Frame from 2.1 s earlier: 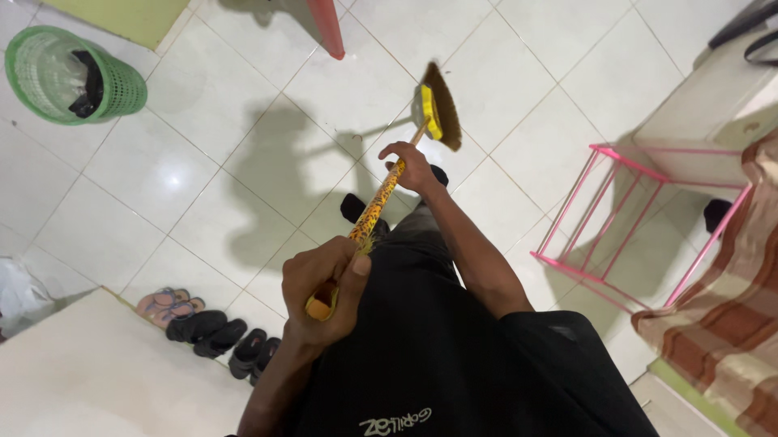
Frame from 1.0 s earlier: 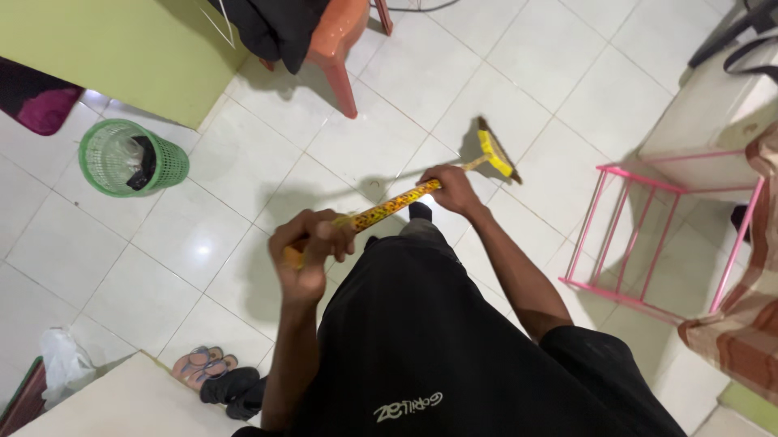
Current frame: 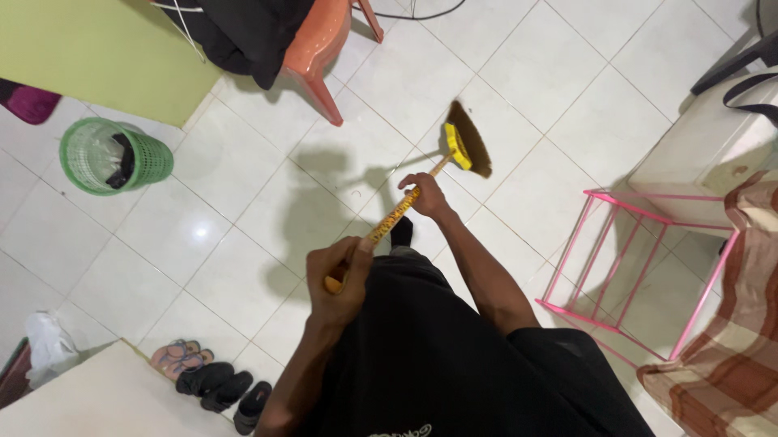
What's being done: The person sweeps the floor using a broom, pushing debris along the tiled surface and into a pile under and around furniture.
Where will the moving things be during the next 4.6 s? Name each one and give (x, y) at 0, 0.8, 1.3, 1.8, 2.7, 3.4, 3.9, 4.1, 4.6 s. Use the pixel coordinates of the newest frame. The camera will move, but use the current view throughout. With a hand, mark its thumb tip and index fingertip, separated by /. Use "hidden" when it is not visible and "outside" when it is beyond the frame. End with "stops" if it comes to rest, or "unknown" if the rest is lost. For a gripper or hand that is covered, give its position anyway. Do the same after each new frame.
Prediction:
broom with yellow leopard-print handle: (406, 203) (296, 266) (252, 289) (312, 234) (307, 233) (247, 327) (225, 336) (232, 318) (276, 265)
left hand: (367, 239)/(359, 269) (212, 345)/(216, 368) (77, 428)/(70, 401) (212, 328)/(208, 337) (239, 305)/(227, 341) outside outside outside (189, 374)/(191, 386)
right hand: (406, 193)/(402, 188) (321, 239)/(316, 234) (287, 258)/(307, 256) (337, 211)/(351, 211) (326, 219)/(331, 213) (276, 289)/(283, 281) (259, 295)/(277, 285) (271, 279)/(285, 270) (306, 245)/(311, 238)

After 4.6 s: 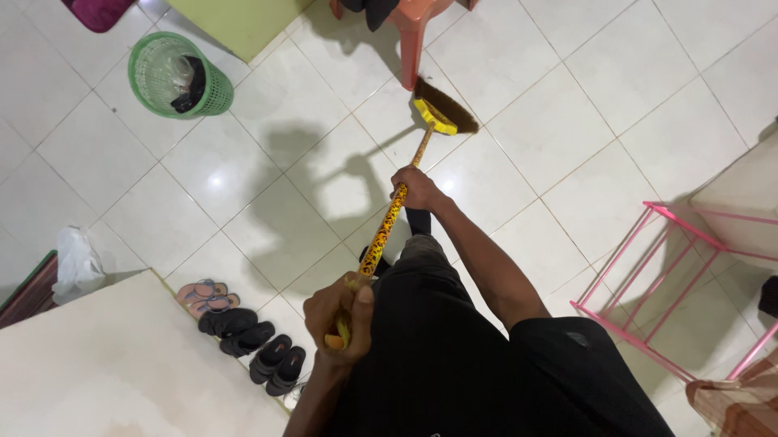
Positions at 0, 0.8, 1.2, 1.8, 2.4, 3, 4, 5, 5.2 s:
broom with yellow leopard-print handle: (396, 204) (351, 219) (343, 217) (476, 203) (418, 196) (361, 197) (514, 229) (615, 163) (613, 123)
left hand: (365, 286)/(362, 300) (282, 307)/(273, 323) (155, 384)/(146, 368) (421, 242)/(388, 260) (381, 227)/(368, 249) (279, 260)/(262, 257) (375, 163)/(377, 198) (662, 113)/(628, 128) (674, 50)/(633, 68)
right hand: (394, 197)/(402, 190) (353, 211)/(361, 207) (340, 200)/(363, 204) (456, 192)/(474, 199) (399, 186)/(410, 192) (353, 178)/(376, 189) (481, 221)/(495, 223) (569, 166)/(579, 172) (560, 135)/(570, 141)

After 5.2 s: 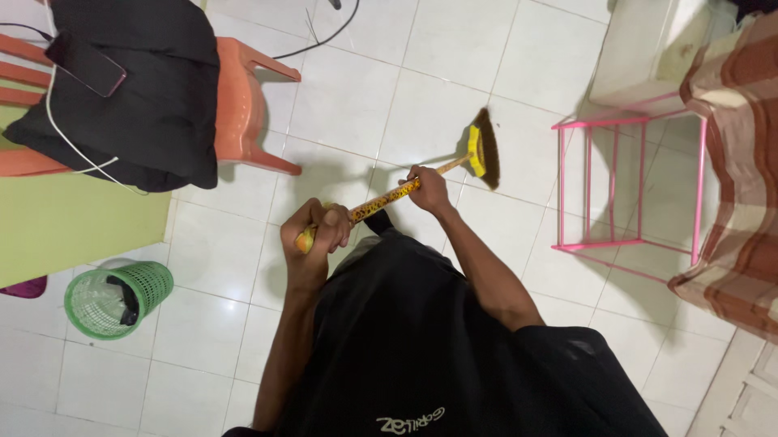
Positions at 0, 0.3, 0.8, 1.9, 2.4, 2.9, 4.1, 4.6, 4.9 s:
broom with yellow leopard-print handle: (401, 192) (370, 172) (398, 155) (602, 20) outside outside outside outside outside
left hand: (332, 212)/(318, 238) (284, 183)/(271, 213) (301, 214)/(290, 232) outside outside outside outside outside outside
right hand: (401, 183)/(413, 181) (381, 172)/(382, 168) (408, 153)/(408, 152) (520, 70)/(540, 67) (501, 16)/(526, 9) outside outside outside outside

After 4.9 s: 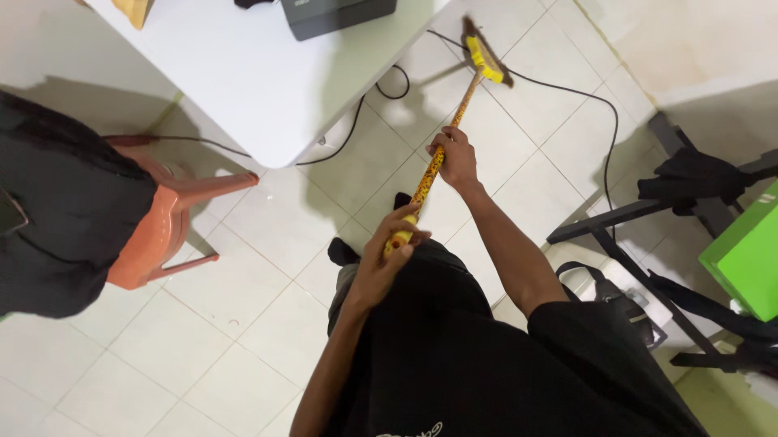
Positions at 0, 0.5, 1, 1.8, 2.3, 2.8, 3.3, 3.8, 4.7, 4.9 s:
broom with yellow leopard-print handle: (434, 166) (388, 197) (349, 233) (423, 181) (405, 176) (387, 191) (388, 201) (418, 170) (399, 211) (383, 226)
left hand: (414, 245)/(420, 229) (370, 282)/(366, 276) (316, 326)/(314, 322) (391, 251)/(395, 242) (388, 253)/(388, 247) (377, 268)/(373, 268) (371, 310)/(359, 305) (404, 251)/(399, 247) (403, 295)/(393, 290) (379, 319)/(369, 310)
right hand: (429, 148)/(435, 147) (392, 181)/(395, 177) (351, 211)/(359, 209) (431, 171)/(432, 161) (413, 162)/(412, 155) (395, 179)/(393, 171) (380, 182)/(393, 181) (414, 150)/(423, 148) (392, 184)/(396, 175) (379, 196)/(385, 189)

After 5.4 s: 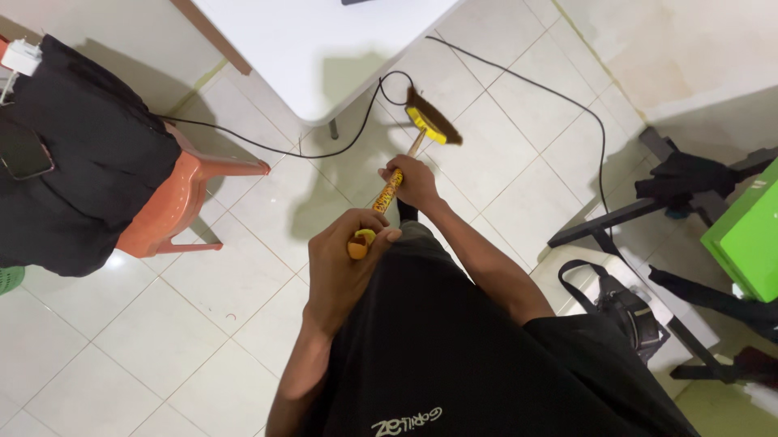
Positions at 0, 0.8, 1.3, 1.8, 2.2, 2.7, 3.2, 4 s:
broom with yellow leopard-print handle: (394, 183) (440, 150) (481, 105) (463, 130) (431, 161) (436, 163) (495, 81) (475, 76)
left hand: (400, 231)/(383, 228) (427, 192)/(427, 204) (496, 158)/(489, 160) (490, 176)/(480, 181) (454, 214)/(440, 219) (415, 239)/(411, 245) (468, 125)/(461, 112) (472, 115)/(461, 108)
right hand: (380, 172)/(391, 172) (415, 158)/(430, 156) (455, 113)/(467, 114) (435, 138)/(442, 129) (404, 163)/(415, 158) (413, 161)/(431, 160) (471, 93)/(483, 87) (465, 91)/(461, 77)

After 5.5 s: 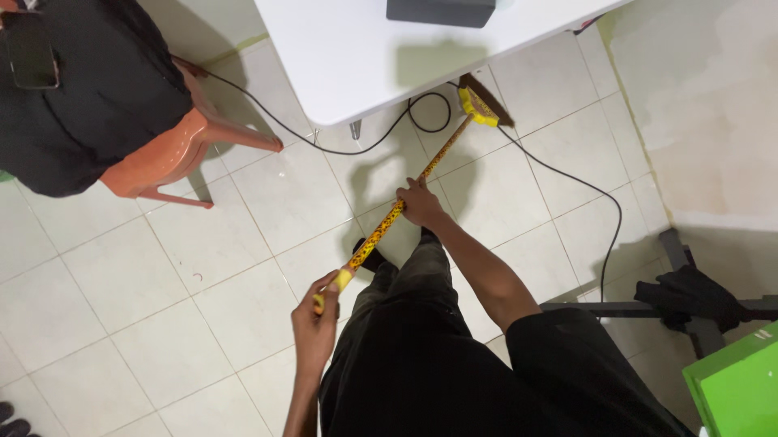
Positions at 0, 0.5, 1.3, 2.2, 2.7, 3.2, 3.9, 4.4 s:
broom with yellow leopard-print handle: (396, 210) (447, 174) (452, 182) (412, 230) (456, 187) (462, 179) (414, 231) (371, 268)
left hand: (333, 286)/(338, 274) (393, 234)/(398, 223) (441, 254)/(423, 234) (389, 309)/(374, 292) (428, 267)/(425, 260) (457, 211)/(460, 230) (401, 281)/(402, 301) (311, 364)/(314, 372)
right hand: (396, 206)/(401, 199) (446, 171)/(447, 163) (436, 175)/(443, 174) (397, 211)/(414, 213) (434, 175)/(452, 178) (440, 176)/(452, 176) (397, 221)/(410, 223) (364, 239)/(389, 245)

